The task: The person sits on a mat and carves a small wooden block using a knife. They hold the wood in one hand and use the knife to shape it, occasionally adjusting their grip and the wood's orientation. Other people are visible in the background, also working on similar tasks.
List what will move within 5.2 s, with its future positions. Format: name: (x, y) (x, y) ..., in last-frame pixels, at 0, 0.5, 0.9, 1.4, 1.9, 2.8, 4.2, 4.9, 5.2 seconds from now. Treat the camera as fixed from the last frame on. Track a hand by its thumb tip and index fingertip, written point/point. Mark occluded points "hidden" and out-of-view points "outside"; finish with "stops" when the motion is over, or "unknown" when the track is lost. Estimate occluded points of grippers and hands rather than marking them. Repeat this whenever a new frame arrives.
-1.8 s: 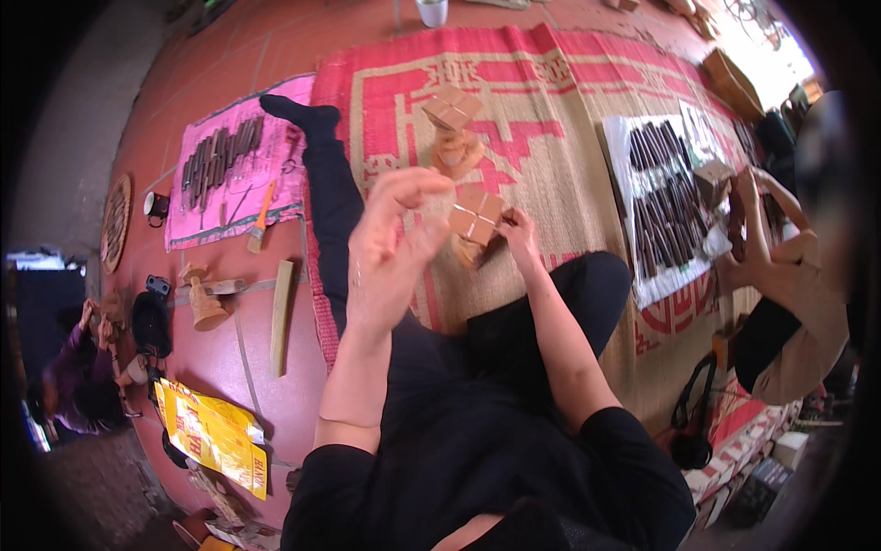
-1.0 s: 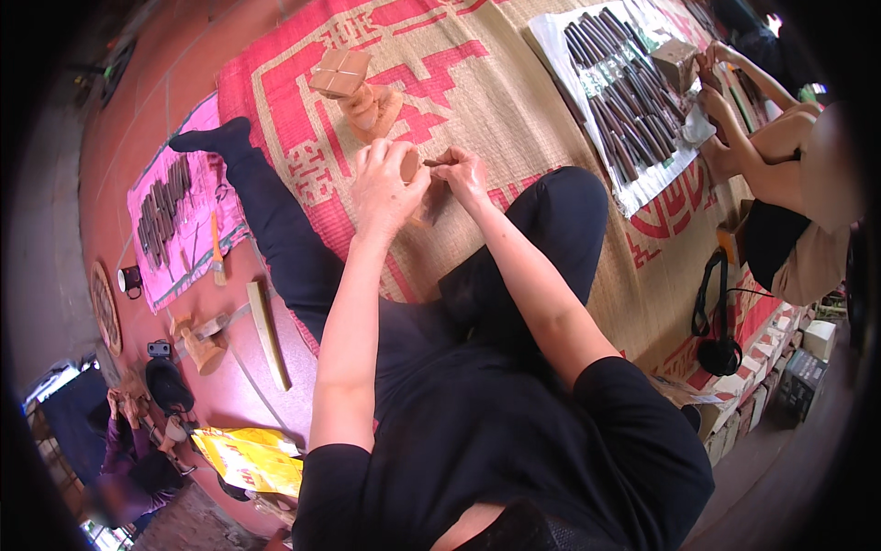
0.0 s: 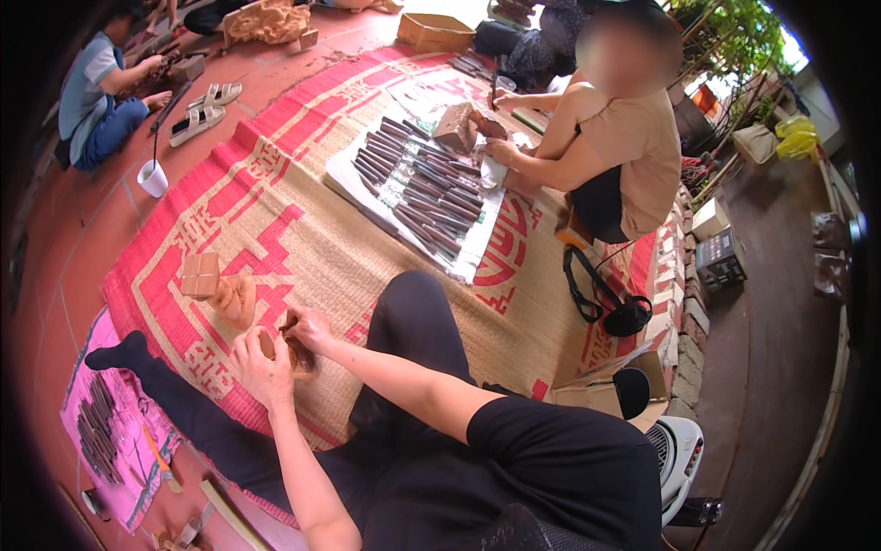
carved wooden figurine with square base: (285, 350) (284, 349) (279, 347) (278, 362) (280, 361) (286, 356) (294, 363) (302, 362) (306, 360)
left hand: (275, 339)/(261, 333) (279, 340)/(264, 333) (275, 339)/(261, 333) (274, 353)/(258, 346) (273, 354)/(259, 348) (291, 352)/(276, 344) (301, 362)/(286, 353) (308, 361)/(295, 350) (312, 359)/(300, 347)

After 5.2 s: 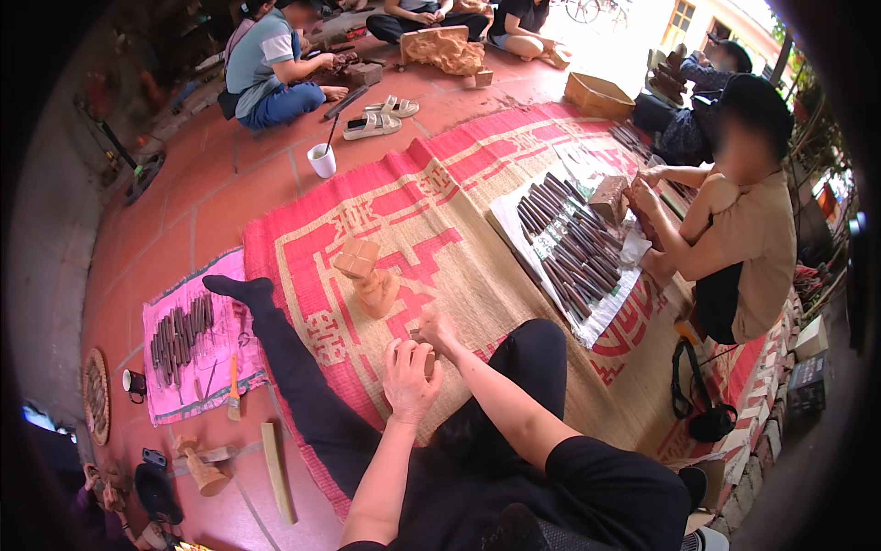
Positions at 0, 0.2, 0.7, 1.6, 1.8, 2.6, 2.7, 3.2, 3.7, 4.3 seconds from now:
carved wooden figurine with square base: (428, 362) (428, 363) (432, 363) (418, 354) (417, 356) (406, 356) (401, 356) (401, 354) (405, 350) (409, 354)
left hand: (434, 363)/(428, 349) (433, 363)/(427, 348) (438, 363)/(433, 349) (425, 354)/(416, 341) (422, 355)/(412, 342) (390, 331)/(390, 328) (380, 331)/(383, 329) (388, 328)/(385, 324) (394, 323)/(391, 321) (400, 327)/(395, 324)

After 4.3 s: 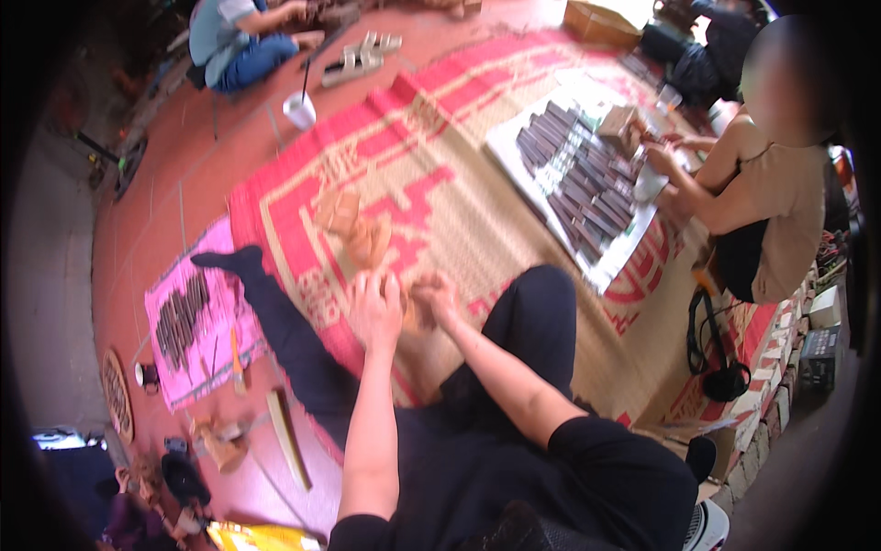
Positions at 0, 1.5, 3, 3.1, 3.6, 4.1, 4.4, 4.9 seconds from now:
small dark carving knife: (418, 288) (427, 279) (427, 281) (426, 280) (419, 277) (422, 276) (434, 265) hidden
left hand: (392, 280)/(386, 276) (223, 458)/(89, 423) (349, 274)/(316, 227) (398, 287)/(378, 257) (382, 297)/(375, 280) (393, 291)/(387, 274) (395, 295)/(389, 280) (408, 287)/(399, 277)
right hand: (413, 291)/(422, 286) (427, 280)/(430, 275) (422, 283)/(425, 276) (422, 282)/(426, 276) (417, 281)/(422, 275) (422, 280)/(426, 274) (425, 270)/(431, 268) (422, 259)/(423, 256)

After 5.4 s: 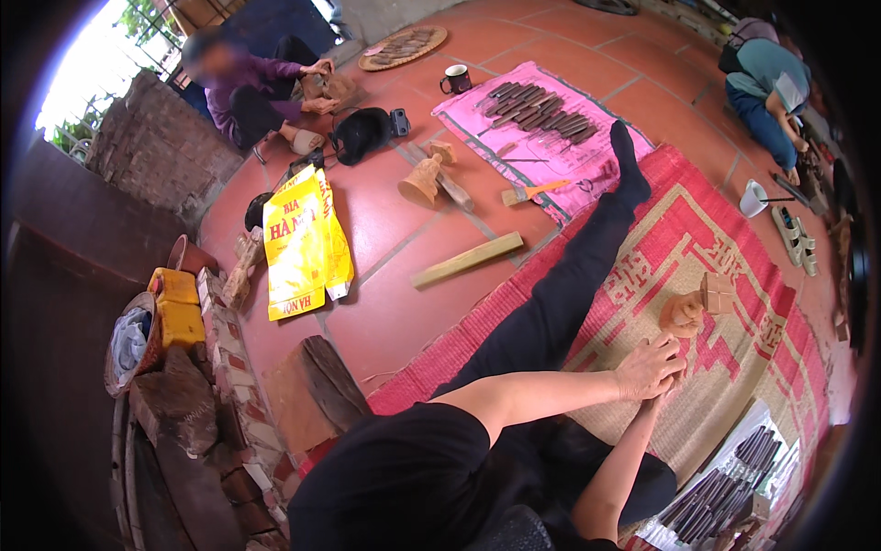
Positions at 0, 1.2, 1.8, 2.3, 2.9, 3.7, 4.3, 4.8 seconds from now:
left hand: (670, 381)/(677, 369) (667, 387)/(678, 372) (655, 393)/(670, 383) (652, 391)/(670, 382) stops
right hand: (662, 361)/(667, 363) (667, 364)/(670, 363) (650, 362)/(653, 365) (656, 357)/(653, 358) (654, 358)/(654, 363) (656, 360)/(656, 364) (650, 354)/(649, 359) (648, 359)/(649, 361)

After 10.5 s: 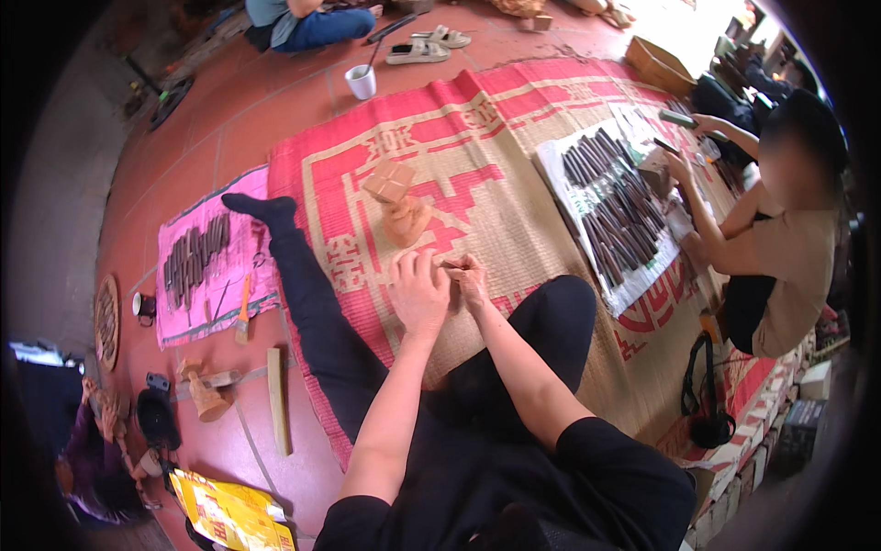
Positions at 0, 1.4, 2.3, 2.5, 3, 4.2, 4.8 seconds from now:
carved wooden figurine with square base: (443, 281) (440, 291) (436, 291) (431, 293) (425, 293) (431, 290) (424, 296)
small dark carving knife: (453, 266) (450, 277) (450, 275) (435, 276) (434, 274) (434, 268) (420, 268)
left hand: (434, 273)/(428, 254) (424, 279)/(421, 260) (422, 279)/(416, 262) (421, 279)/(416, 263) (413, 283)/(408, 267) (428, 282)/(425, 263) (420, 295)/(414, 275)
right hand: (441, 271)/(446, 267) (444, 277)/(450, 273) (445, 274)/(450, 271) (438, 279)/(443, 271) (434, 272)/(442, 270) (436, 271)/(441, 269) (421, 271)/(429, 267)

